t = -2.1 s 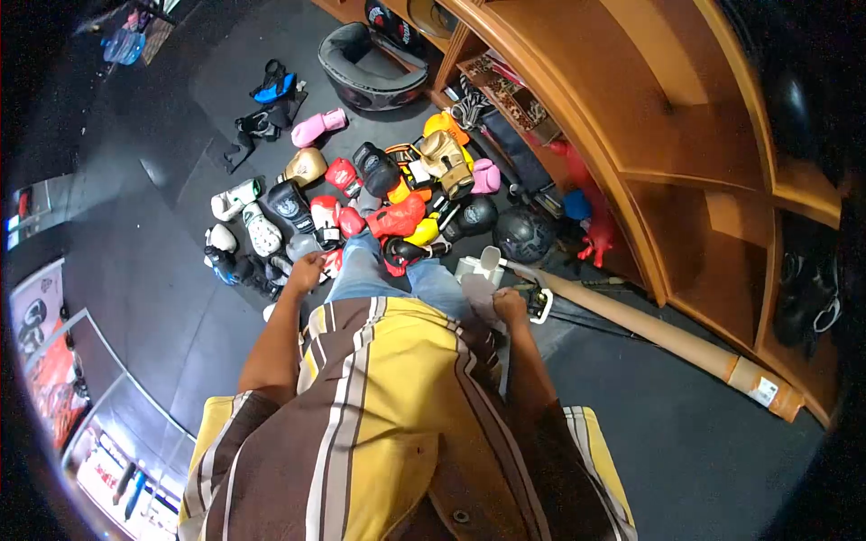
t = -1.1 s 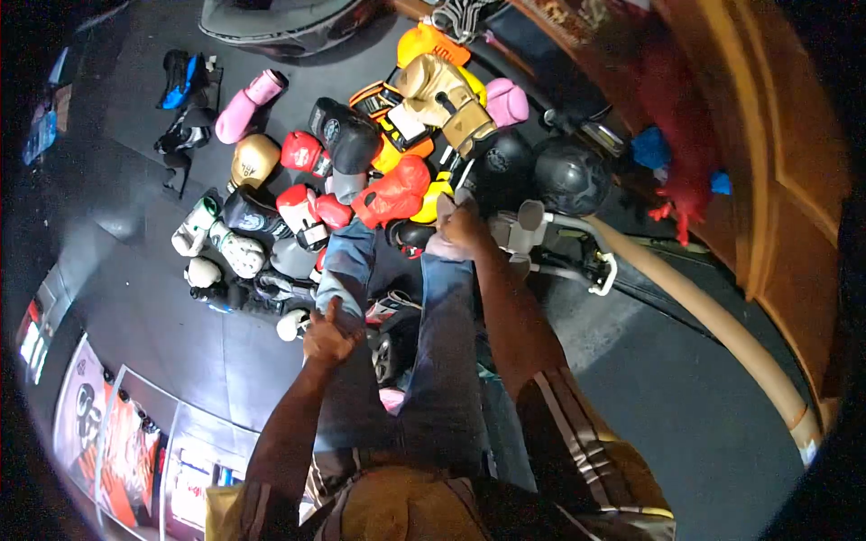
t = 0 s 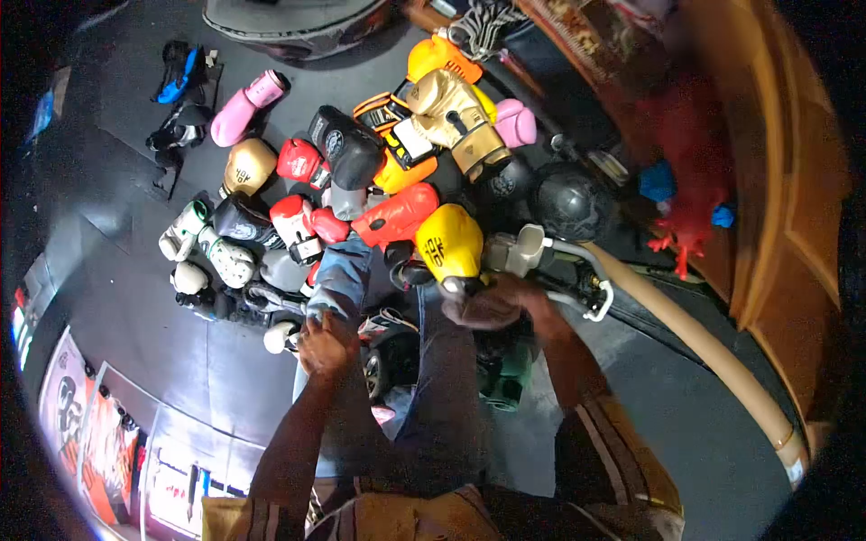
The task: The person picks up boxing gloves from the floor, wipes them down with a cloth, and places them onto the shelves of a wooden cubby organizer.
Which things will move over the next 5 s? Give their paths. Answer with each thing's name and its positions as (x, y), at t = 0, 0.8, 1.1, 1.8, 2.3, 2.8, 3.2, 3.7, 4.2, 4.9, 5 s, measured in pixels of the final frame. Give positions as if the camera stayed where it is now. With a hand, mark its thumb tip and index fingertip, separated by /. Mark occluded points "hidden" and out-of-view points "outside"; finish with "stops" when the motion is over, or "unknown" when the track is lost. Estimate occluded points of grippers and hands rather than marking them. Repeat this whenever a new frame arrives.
pale pink-grey cloth: (480, 311) outside (437, 518) hidden hidden hidden hidden hidden hidden outside outside
yellow boxing glove with black cuff: (451, 250) outside hidden hidden hidden hidden hidden hidden hidden hidden hidden
right hand: (480, 296)/(480, 279) outside/(469, 529) outside/(462, 509) unknown

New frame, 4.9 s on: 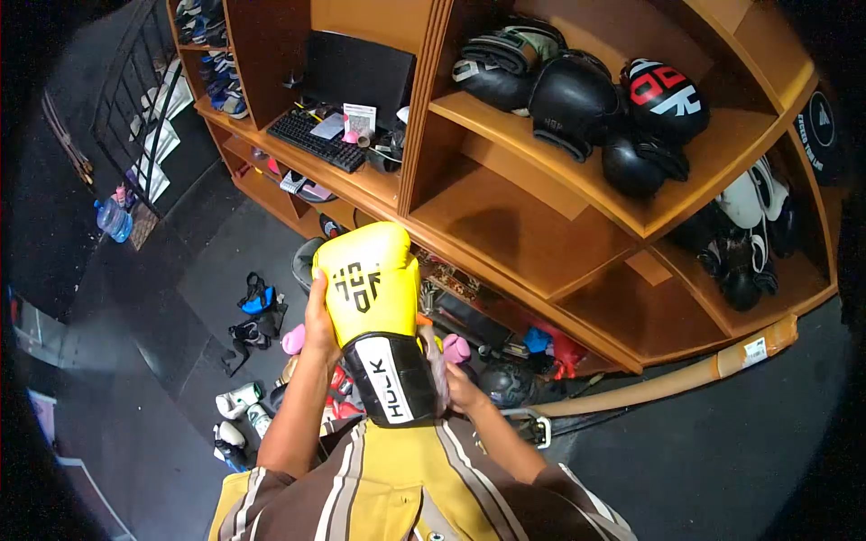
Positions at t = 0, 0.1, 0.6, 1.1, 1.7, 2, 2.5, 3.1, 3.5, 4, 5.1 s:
pale pink-grey cloth: (434, 365) (438, 355) (454, 356) (465, 374) (515, 296) (519, 289) (481, 332) (519, 346) (515, 353) (496, 350) (490, 394)
yellow boxing glove with black cuff: (375, 314) (384, 317) (383, 299) (419, 289) (414, 314) (414, 318) (415, 279) (480, 285) (506, 302) (487, 297) (431, 331)
left hand: (318, 269)/(355, 265) (333, 273)/(368, 270) (323, 265)/(364, 256) (323, 322)/(396, 280) (324, 300)/(352, 284) (351, 317)/(341, 261) (339, 286)/(377, 275) (417, 313)/(409, 270) (468, 389)/(469, 292) (476, 378)/(469, 293) (375, 351)/(381, 288)
right hand: (433, 365)/(419, 348) (441, 370)/(420, 355) (454, 371)/(429, 353) (505, 338)/(478, 323) (517, 326)/(499, 325) (512, 317)/(495, 317) (515, 293)/(481, 286) (523, 311)/(507, 283) (526, 305)/(511, 279) (499, 305)/(478, 290) (517, 352)/(510, 343)

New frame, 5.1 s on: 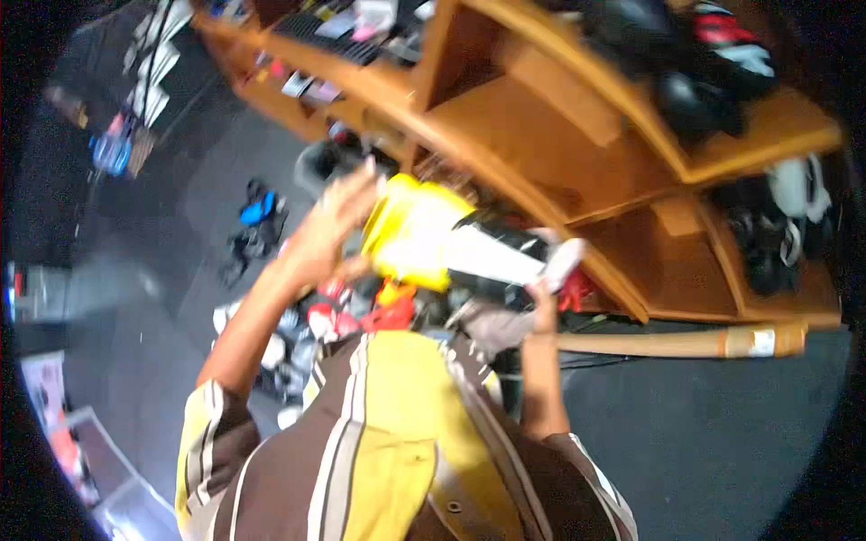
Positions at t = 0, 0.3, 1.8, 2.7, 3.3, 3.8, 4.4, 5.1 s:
pale pink-grey cloth: (498, 322) (503, 299) (441, 225) (395, 254) (379, 356) (416, 317) (433, 290) (620, 128)
yellow boxing glove with black cuff: (440, 243) (474, 204) (382, 268) (328, 272) (324, 293) (363, 276) (404, 211) outside
left hand: (373, 264)/(384, 188) (341, 238)/(340, 225) (355, 273)/(355, 261) (279, 283)/(292, 259) (292, 279)/(286, 259) (336, 297)/(309, 242) (420, 298)/(332, 185) unknown
right hand: (533, 279)/(526, 267) (544, 258)/(522, 235) (433, 248)/(429, 245) (377, 265)/(382, 242) (364, 311)/(356, 282) (398, 318)/(408, 308) (383, 324)/(402, 267) (640, 110)/(656, 90)

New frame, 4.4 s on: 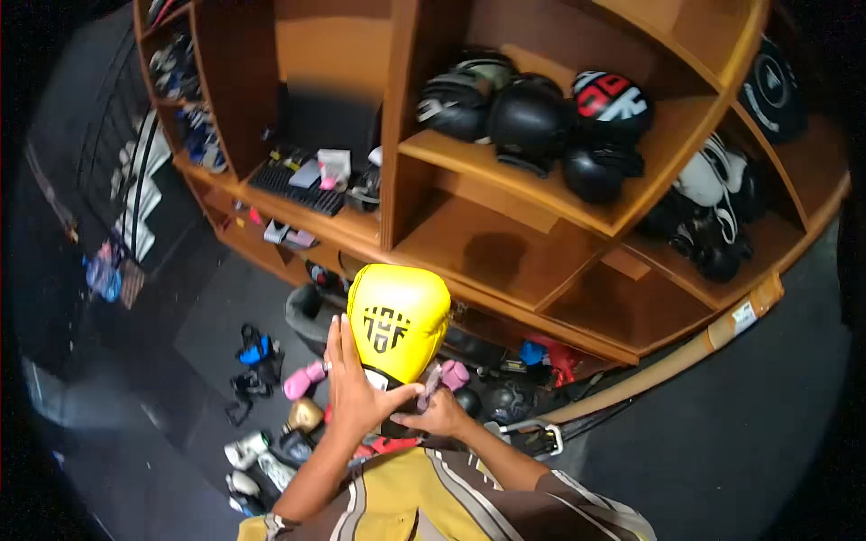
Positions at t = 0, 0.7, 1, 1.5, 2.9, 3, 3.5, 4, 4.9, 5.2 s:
pale pink-grey cloth: (430, 387) (542, 220) (539, 187) (540, 210) (511, 182) (522, 156) (514, 213) (524, 192) (518, 203) (514, 194)
yellow boxing glove with black cuff: (395, 331) (522, 52) (521, 23) (526, 26) (529, 54) (515, 52) (486, 51) (487, 59) (478, 60) (478, 60)
left hand: (421, 390)/(341, 320) (515, 78)/(499, 12) (517, 39)/(492, 1) (521, 40)/(491, 2) (532, 106)/(487, 25) (521, 74)/(486, 15) (506, 62)/(482, 28) (504, 65)/(482, 32) (484, 208)/(484, 165) (411, 413)/(405, 398)
right hand: (397, 420)/(402, 375) (553, 199)/(562, 176) (561, 199)/(565, 178) (558, 200)/(562, 177) (503, 145)/(506, 129) (510, 149)/(515, 140) (543, 186)/(544, 167) (540, 183)/(535, 167) (540, 171)/(542, 161) (538, 176)/(535, 159)

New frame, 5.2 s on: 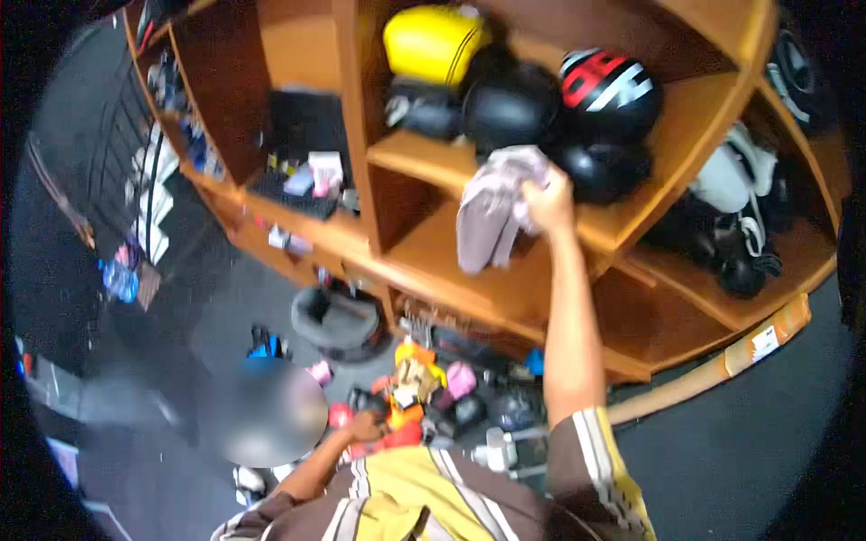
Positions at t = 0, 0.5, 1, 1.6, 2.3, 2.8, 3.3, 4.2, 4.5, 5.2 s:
pale pink-grey cloth: (494, 203) (455, 337) (430, 389) (436, 391) (424, 438) (461, 405) (423, 355) (424, 307) (411, 316) (393, 335)
yellow boxing glove with black cuff: hidden hidden (396, 388) (396, 391) (384, 437) (393, 413) (370, 395) (363, 388) (345, 354) (344, 341)
left hand: (393, 429)/(390, 412) (372, 482)/(363, 481) (385, 503)/(370, 487) (387, 502)/(373, 489) (353, 450)/(361, 450) (376, 442)/(387, 417) (370, 422)/(371, 385) (353, 418)/(353, 383) (325, 385)/(333, 352) (348, 361)/(351, 348)
right hand: (521, 180)/(519, 160) (459, 365)/(473, 383) (423, 419)/(420, 415) (405, 401)/(402, 396) (418, 412)/(418, 414) (459, 375)/(458, 370) (366, 363)/(363, 337) (438, 266)/(415, 261) (404, 316)/(386, 315) (379, 309)/(392, 298)

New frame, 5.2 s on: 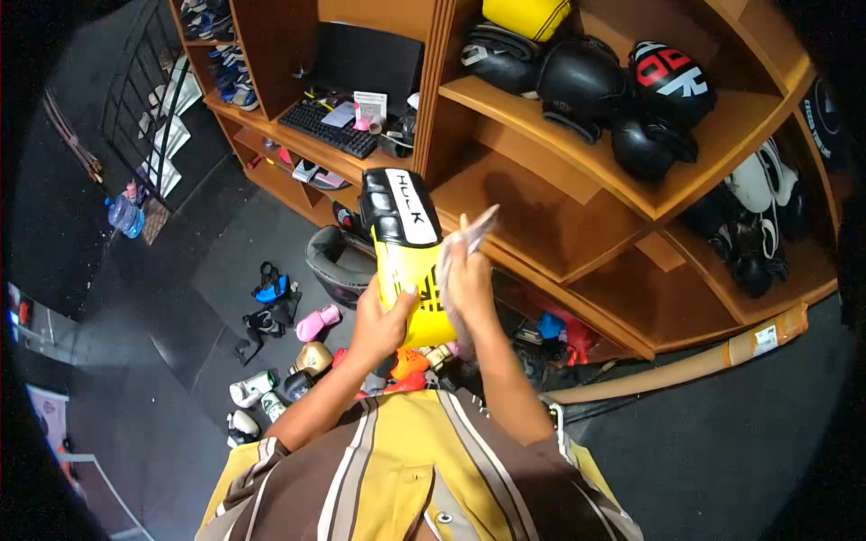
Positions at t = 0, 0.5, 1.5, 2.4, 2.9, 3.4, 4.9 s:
pale pink-grey cloth: (456, 264) (402, 278) (407, 318) (413, 306) (316, 343) (384, 201) (365, 292)
yellow boxing glove with black cuff: (410, 264) (411, 311) (350, 304) (356, 325) (364, 287) (375, 323) (316, 324)
left hand: (411, 285)/(410, 273) (387, 307)/(382, 287) (332, 274)/(366, 279) (349, 298)/(385, 310) (356, 293)/(385, 305) (370, 301)/(392, 309) (304, 304)/(344, 319)
right hand: (451, 234)/(456, 229) (374, 223)/(382, 203) (378, 313)/(367, 286) (385, 263)/(392, 258) (309, 349)/(302, 323) (386, 192)/(398, 170) (353, 256)/(352, 264)

